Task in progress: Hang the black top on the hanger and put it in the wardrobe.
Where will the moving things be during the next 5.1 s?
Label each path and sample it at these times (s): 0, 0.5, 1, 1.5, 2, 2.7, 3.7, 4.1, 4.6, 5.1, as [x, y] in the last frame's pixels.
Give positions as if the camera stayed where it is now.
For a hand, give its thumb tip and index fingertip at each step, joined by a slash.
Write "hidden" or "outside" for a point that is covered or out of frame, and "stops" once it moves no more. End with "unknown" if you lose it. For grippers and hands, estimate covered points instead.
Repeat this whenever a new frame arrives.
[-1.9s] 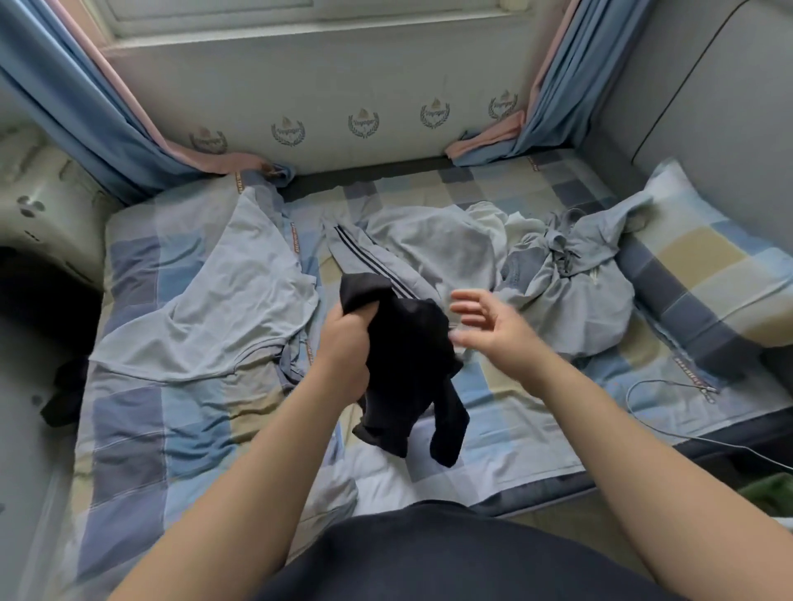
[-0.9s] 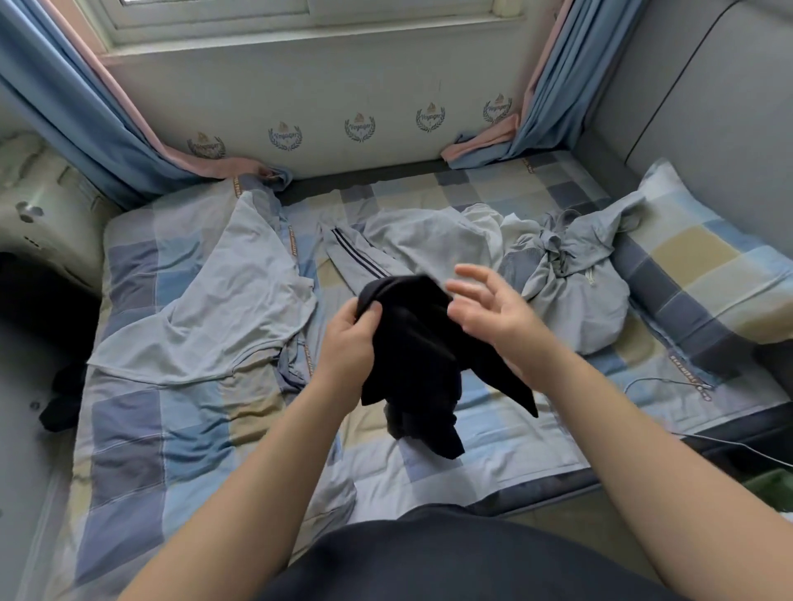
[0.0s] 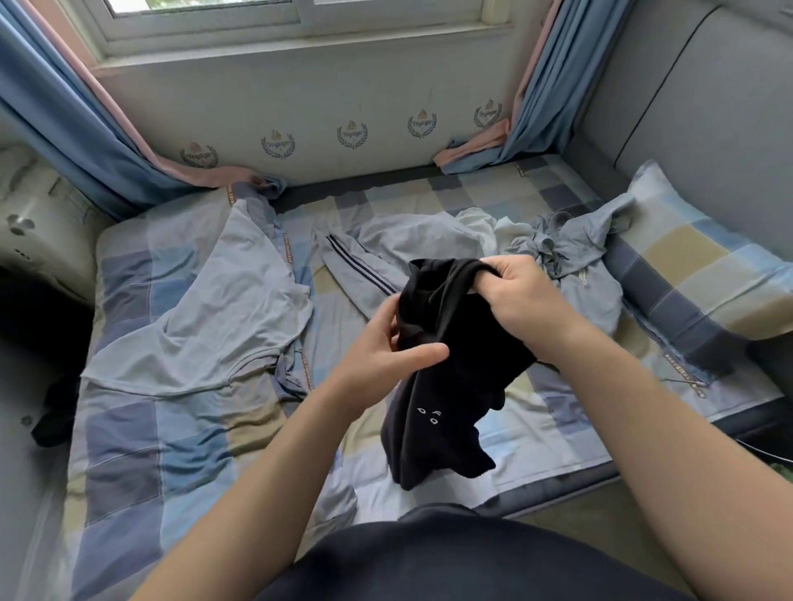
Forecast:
black long-sleeved top: [449, 372] [453, 379] [415, 568] outside hidden hidden hidden hidden hidden hidden
left hand: [443, 356]/[427, 302] [373, 261]/[398, 244] [451, 451]/[460, 452] outside unknown
right hand: [470, 274]/[481, 299] [497, 299]/[512, 318] [553, 496]/[517, 476] unknown

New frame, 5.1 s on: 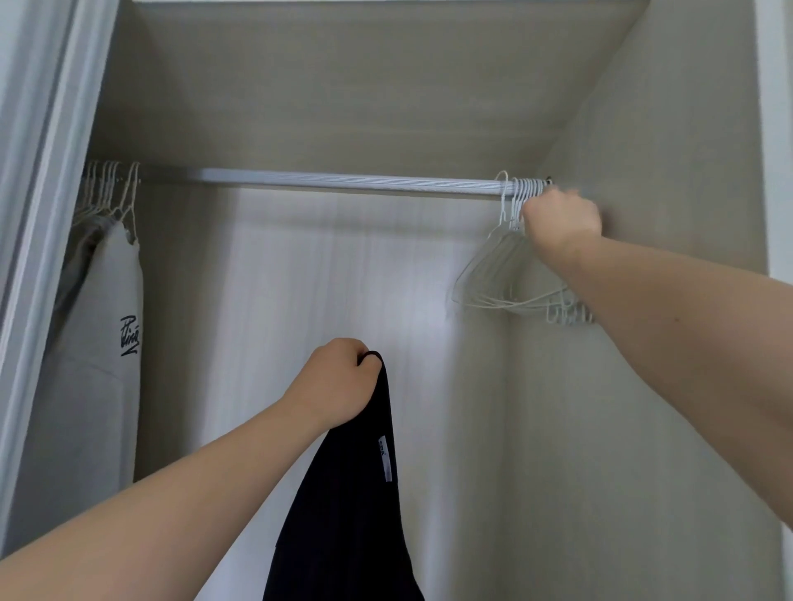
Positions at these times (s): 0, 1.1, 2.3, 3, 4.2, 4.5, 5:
black long-sleeved top: [347, 508] [365, 562] hidden hidden hidden hidden hidden
white wire hanger: [502, 260] [554, 219] hidden hidden hidden hidden hidden
left hand: [364, 353]/[356, 373] [377, 385]/[371, 414] unknown
right hand: [557, 212]/[547, 207] [602, 239]/[594, 233] unknown

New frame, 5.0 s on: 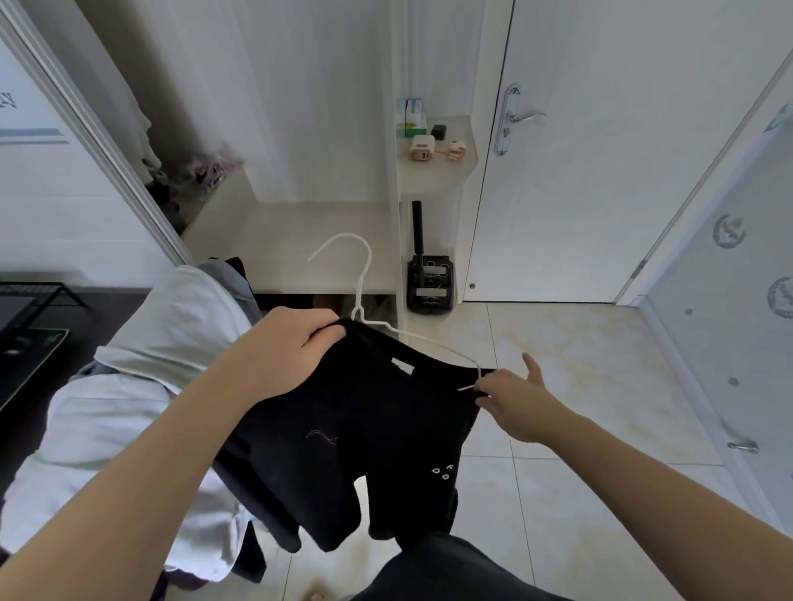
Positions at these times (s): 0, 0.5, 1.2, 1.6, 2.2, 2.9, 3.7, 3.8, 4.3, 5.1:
black long-sleeved top: [365, 427] [397, 414] [450, 401] [438, 387] [429, 404] [468, 431] [424, 419] [415, 401] [413, 365] [405, 373]
white wire hanger: [365, 335] [413, 336] [480, 298] [489, 290] [492, 304] [469, 318] [458, 300] [432, 279] [391, 264] [388, 232]
left hand: [341, 325]/[326, 350] [404, 339]/[399, 357] [365, 302]/[375, 302] [312, 305]/[321, 285] [303, 292]/[310, 309] [361, 326]/[373, 338] [360, 306]/[355, 310] [333, 289]/[331, 292] [296, 275]/[299, 279] [294, 258]/[301, 259]
right hand: [479, 392]/[478, 399] [417, 338]/[417, 350] [473, 279]/[485, 312] [490, 268]/[498, 303] [490, 290]/[508, 321] [462, 306]/[482, 340] [477, 318]/[465, 303] [506, 333]/[489, 298] [531, 292]/[544, 296] [531, 284]/[528, 282]

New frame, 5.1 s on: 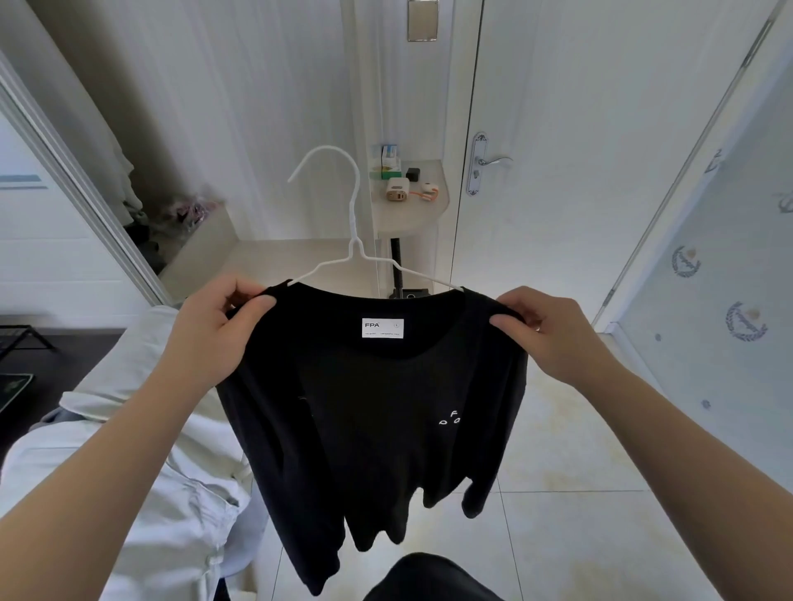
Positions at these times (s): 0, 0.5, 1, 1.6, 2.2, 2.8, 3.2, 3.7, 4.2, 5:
black long-sleeved top: [378, 409] [377, 414] [376, 355] [286, 186] [173, 42] outside outside outside outside outside
white wire hanger: [359, 273] [354, 271] [332, 186] outside outside outside outside outside outside outside
left hand: [268, 298]/[274, 300] [262, 298]/[271, 297] [255, 200]/[259, 209] [197, 46]/[199, 39] outside outside outside outside outside outside
right hand: [495, 318]/[492, 317] [504, 314]/[491, 314] [438, 245]/[426, 246] [247, 26]/[238, 31] outside outside outside outside outside outside

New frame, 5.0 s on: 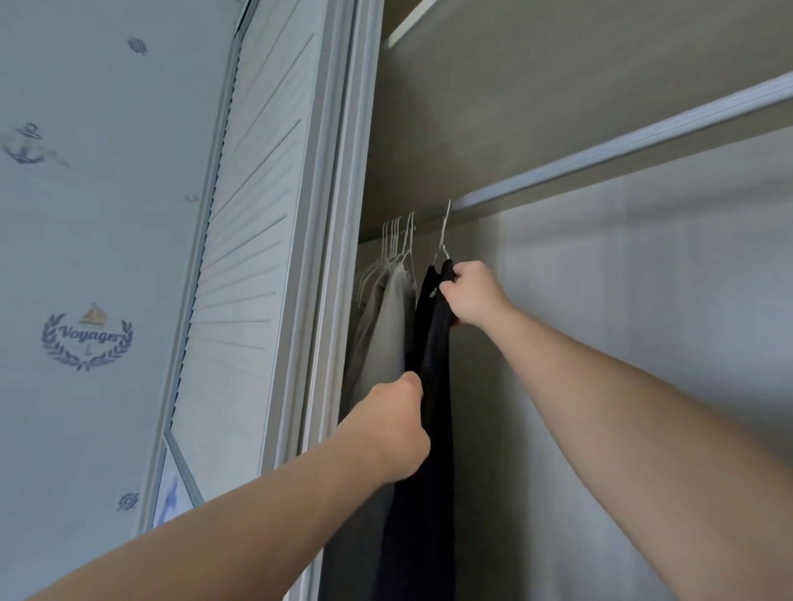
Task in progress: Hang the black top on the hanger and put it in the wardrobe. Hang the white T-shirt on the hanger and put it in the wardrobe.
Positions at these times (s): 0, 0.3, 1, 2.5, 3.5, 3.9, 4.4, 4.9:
black long-sleeved top: [428, 459] [412, 452] outside hidden hidden hidden hidden hidden
white wire hanger: [442, 254] [420, 262] [410, 249] hidden hidden hidden hidden hidden
left hand: [411, 424]/[419, 413] [398, 421]/[404, 405] [311, 477]/[306, 436] unknown
right hand: [443, 287]/[448, 296] [411, 285]/[411, 290] [372, 293]/[383, 252] unknown

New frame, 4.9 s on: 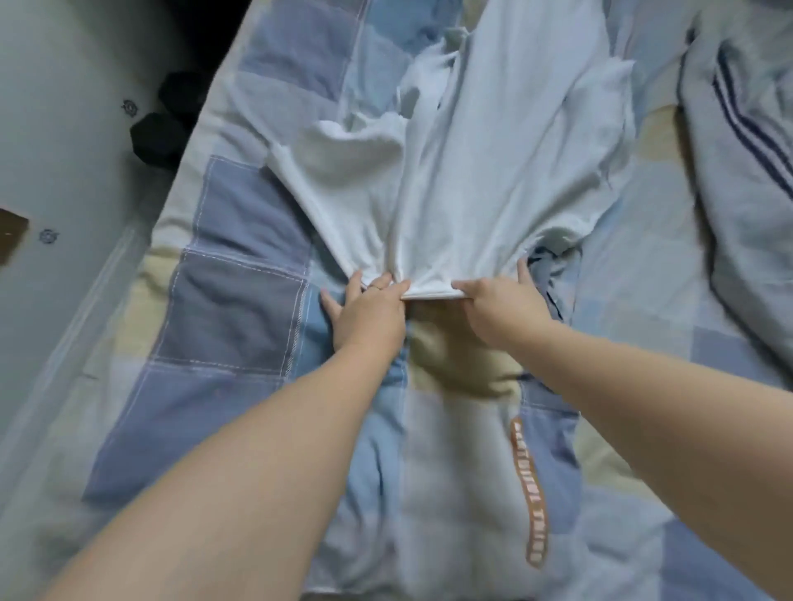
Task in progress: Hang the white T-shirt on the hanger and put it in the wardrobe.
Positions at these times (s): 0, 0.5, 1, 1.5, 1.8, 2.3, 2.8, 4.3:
white T-shirt: [483, 161] [504, 360] [484, 393] [481, 374] [492, 408] hidden hidden hidden
left hand: [394, 296]/[410, 275] outside [430, 309]/[387, 297] [411, 295]/[424, 295] [378, 334]/[417, 303] unknown
right hand: [478, 296]/[456, 292] outside/[496, 587] [448, 310]/[435, 257] [457, 282]/[434, 255] [470, 330]/[476, 316] unknown

